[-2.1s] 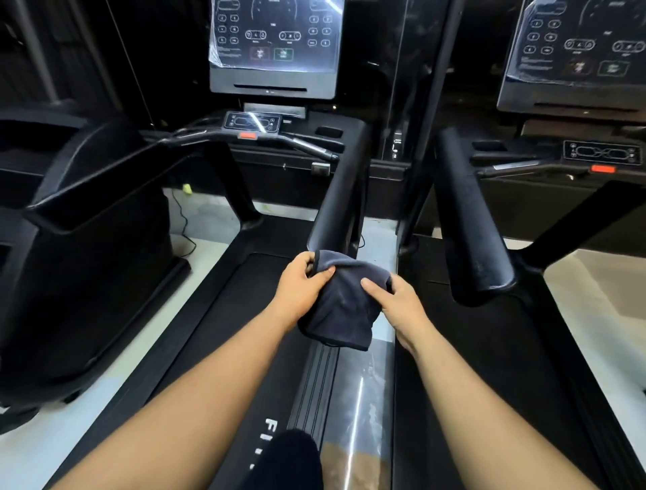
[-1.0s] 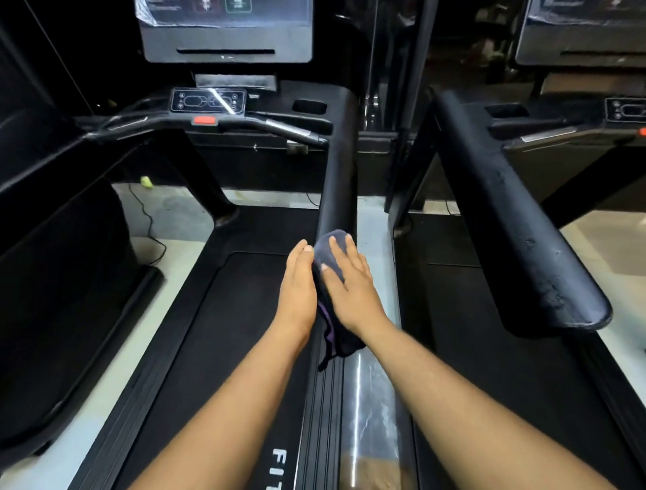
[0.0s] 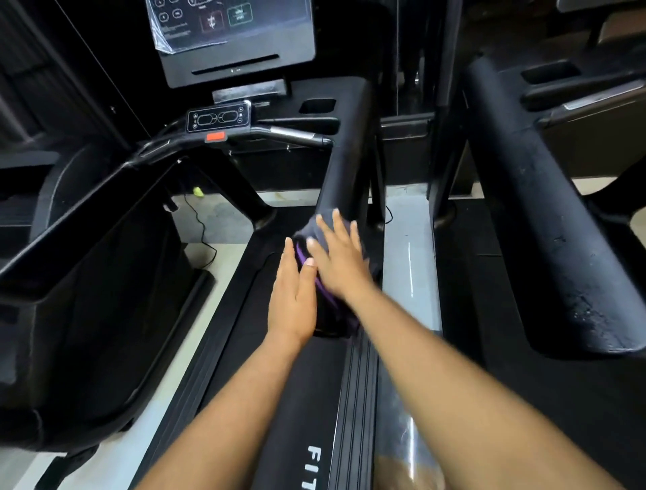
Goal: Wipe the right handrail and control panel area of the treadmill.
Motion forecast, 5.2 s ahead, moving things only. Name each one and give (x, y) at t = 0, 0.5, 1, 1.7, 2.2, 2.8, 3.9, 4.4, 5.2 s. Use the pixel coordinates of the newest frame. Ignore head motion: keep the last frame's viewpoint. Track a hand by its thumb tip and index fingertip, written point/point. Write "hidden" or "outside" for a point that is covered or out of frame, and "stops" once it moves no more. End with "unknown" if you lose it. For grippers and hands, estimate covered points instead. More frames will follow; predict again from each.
dark grey and purple cloth: (329, 263) (330, 244) (336, 229) (340, 231) (337, 195) (356, 218) (342, 238) (343, 186) (357, 200)
left hand: (308, 258)/(290, 236) (331, 262)/(296, 235) (352, 274)/(308, 238) (360, 274)/(317, 229) (363, 260)/(318, 220) (364, 252)/(320, 213) (360, 241)/(310, 207) (358, 197)/(315, 179) (366, 193)/(325, 174)
right hand: (309, 237)/(319, 214) (316, 227)/(323, 204) (325, 217)/(330, 195) (331, 223)/(334, 199) (321, 187)/(317, 174) (349, 214)/(362, 191) (331, 227)/(333, 203) (330, 175)/(329, 159) (351, 203)/(358, 180)

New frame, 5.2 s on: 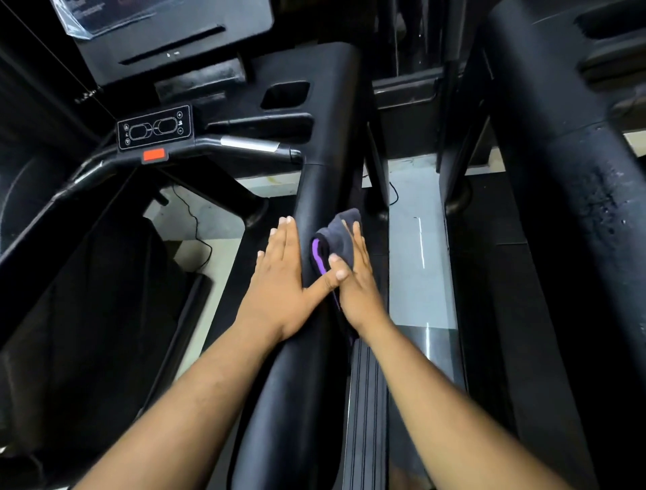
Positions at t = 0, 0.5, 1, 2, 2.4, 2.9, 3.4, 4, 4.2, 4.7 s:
dark grey and purple cloth: (338, 253) (331, 246) (326, 186) (356, 147) (336, 121) (336, 98) (343, 99) (317, 99) (319, 102) (307, 99)
left hand: (343, 271)/(288, 219) (342, 272)/(287, 218) (344, 227)/(289, 188) (350, 163)/(305, 140) (348, 133)/(305, 119) (340, 119)/(294, 111) (337, 121)/(295, 109) (303, 109)/(262, 103) (285, 117)/(249, 107) (266, 107)/(231, 96)
right hand: (329, 259)/(337, 222) (319, 235)/(327, 201) (312, 180)/(310, 152) (346, 127)/(354, 119) (326, 116)/(329, 91) (311, 92)/(311, 75) (333, 88)/(339, 68) (292, 105)/(286, 83) (297, 113)/(292, 96) (281, 108)/(287, 102)

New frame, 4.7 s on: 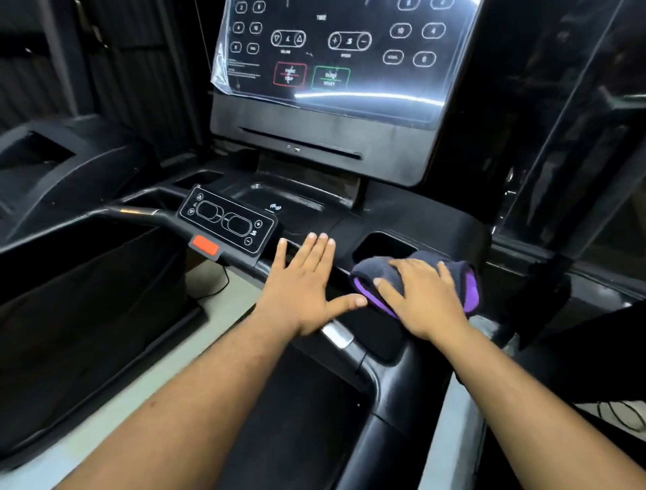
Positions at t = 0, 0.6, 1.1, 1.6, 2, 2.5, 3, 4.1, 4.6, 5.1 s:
dark grey and purple cloth: (414, 285) (422, 262) (394, 271) (404, 270) (372, 249) (409, 248) (399, 264) (408, 247) (403, 241) (410, 245)
right hand: (377, 280)/(386, 267) (389, 266)/(397, 265) (363, 263)/(372, 278) (372, 281)/(378, 280) (338, 256)/(333, 222) (378, 241)/(393, 220) (376, 264)/(387, 279) (368, 262)/(372, 241) (383, 244)/(380, 217) (381, 258)/(383, 224)

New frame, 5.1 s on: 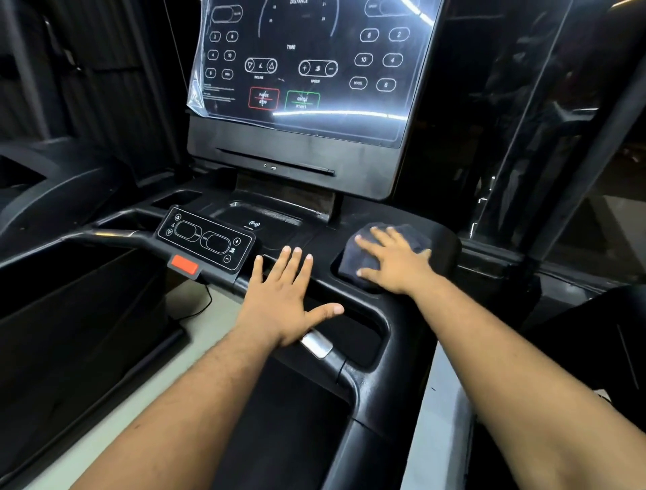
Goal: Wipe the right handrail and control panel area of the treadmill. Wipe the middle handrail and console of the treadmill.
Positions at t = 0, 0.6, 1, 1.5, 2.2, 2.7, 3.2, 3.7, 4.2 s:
dark grey and purple cloth: (384, 255) (383, 251) (382, 248) (365, 290) (339, 274) (343, 272) (376, 283) (397, 305) outside
left hand: (340, 304)/(308, 251) (341, 303)/(309, 252) (341, 304)/(310, 251) (340, 304)/(310, 249) (341, 304)/(309, 248) (340, 306)/(309, 248) (337, 312)/(309, 255) (323, 446)/(300, 329) outside
right hand: (357, 268)/(358, 236) (352, 264)/(361, 229) (356, 268)/(363, 223) (338, 291)/(342, 260) (319, 279)/(341, 252) (318, 295)/(324, 248) (368, 314)/(381, 299) (392, 331)/(397, 313) outside

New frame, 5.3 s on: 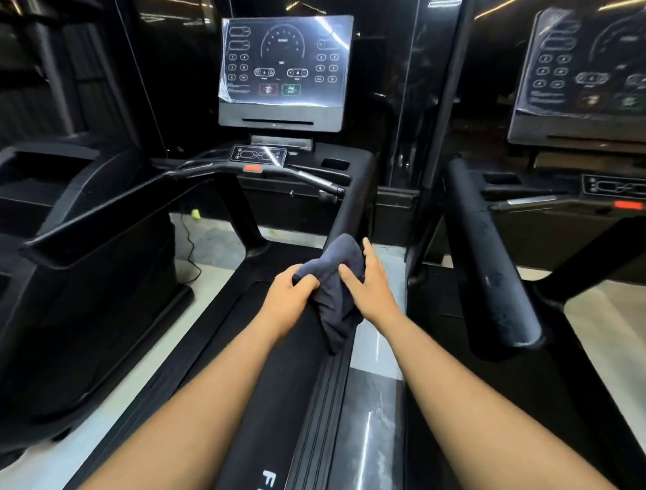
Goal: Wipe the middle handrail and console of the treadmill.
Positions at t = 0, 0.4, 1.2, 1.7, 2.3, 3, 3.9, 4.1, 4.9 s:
dark grey and purple cloth: (336, 288) (369, 348) (520, 324) (517, 329) (506, 321) (501, 296) (491, 303) (498, 321) (493, 265)
left hand: (314, 283)/(322, 276) (359, 311)/(365, 311) (480, 290)/(470, 285) (460, 307)/(454, 289) (443, 289)/(467, 267) (444, 276)/(468, 255) (443, 267)/(466, 251) (443, 268)/(467, 251) (448, 252)/(466, 237)
right hand: (339, 266)/(360, 243) (384, 297)/(394, 297) (549, 280)/(577, 279) (478, 329)/(493, 289) (466, 327)/(463, 304) (472, 303)/(471, 274) (455, 320)/(451, 300) (465, 339)/(459, 312) (469, 272)/(469, 245)

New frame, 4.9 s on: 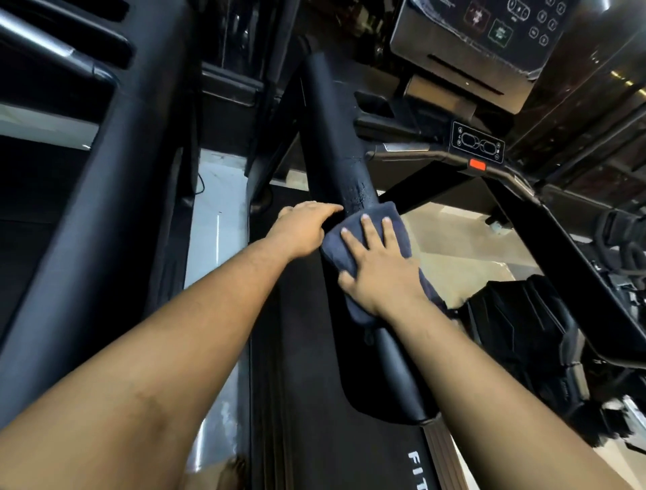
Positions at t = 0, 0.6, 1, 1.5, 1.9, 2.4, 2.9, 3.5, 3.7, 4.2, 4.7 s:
dark grey and purple cloth: (376, 263) (379, 281) (360, 259) (367, 287) (369, 290) (368, 277) (366, 228) (361, 215) (359, 213) (344, 195) (349, 171)
left hand: (314, 227)/(338, 204) (308, 199)/(338, 183) (307, 201)/(336, 182) (324, 208)/(336, 181) (335, 219)/(336, 187) (334, 224)/(335, 188) (331, 196)/(343, 163) (333, 152)/(345, 140) (333, 150)/(346, 137) (320, 129)/(335, 123) (321, 129)/(335, 123)
right hand: (345, 273)/(346, 226) (343, 300)/(339, 252) (322, 285)/(321, 245) (321, 309)/(330, 263) (320, 302)/(334, 251) (326, 289)/(334, 244) (332, 237)/(342, 194) (329, 227)/(332, 187) (321, 222)/(323, 185) (310, 208)/(311, 180) (320, 172)/(325, 138)

